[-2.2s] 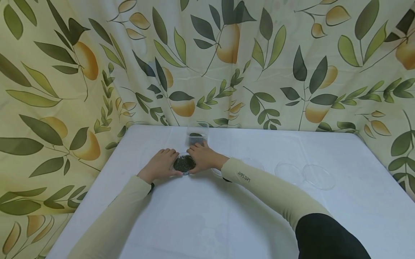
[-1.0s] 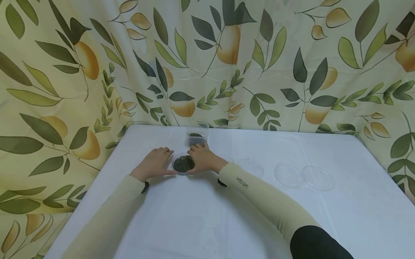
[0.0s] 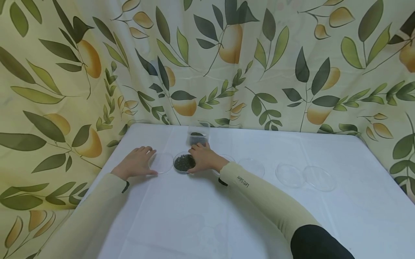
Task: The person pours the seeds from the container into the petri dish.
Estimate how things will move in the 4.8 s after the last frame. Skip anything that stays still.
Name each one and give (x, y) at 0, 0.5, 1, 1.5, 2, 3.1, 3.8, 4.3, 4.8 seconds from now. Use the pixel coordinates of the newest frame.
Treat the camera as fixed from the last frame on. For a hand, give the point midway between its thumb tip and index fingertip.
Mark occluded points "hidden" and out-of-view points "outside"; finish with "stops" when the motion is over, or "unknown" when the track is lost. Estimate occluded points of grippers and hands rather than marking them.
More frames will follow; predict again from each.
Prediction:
clear petri dish lid: (161, 163) (161, 163) (162, 163) (161, 162) (164, 160) (172, 159) (178, 158) (182, 160) (186, 162)
left hand: (164, 162) (164, 164) (164, 164) (165, 160) (170, 155) (181, 154) (187, 155) (190, 155) (194, 157)

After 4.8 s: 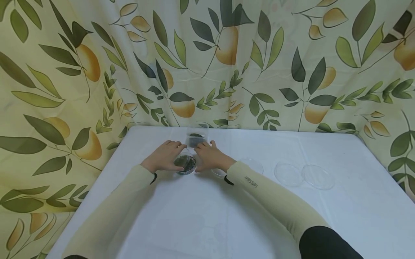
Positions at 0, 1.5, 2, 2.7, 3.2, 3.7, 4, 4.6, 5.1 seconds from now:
left hand: (192, 157) (200, 161) (199, 161) (199, 155) (198, 144) (201, 137) (202, 136) (199, 136) (197, 136)
right hand: (202, 160) (215, 159) (221, 156) (231, 159) (234, 163) (236, 165) stops

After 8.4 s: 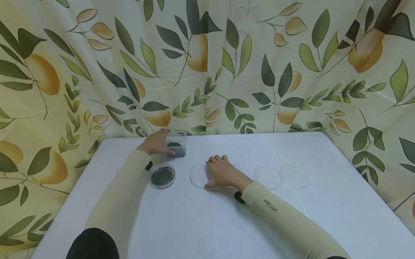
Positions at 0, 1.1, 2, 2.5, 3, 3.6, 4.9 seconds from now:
clear plastic seed container: (176, 145) (176, 145) (181, 144) (182, 144) (183, 145) (184, 146) (183, 150)
left hand: (180, 142) (182, 141) (187, 141) (188, 141) (189, 141) (192, 142) (190, 146)

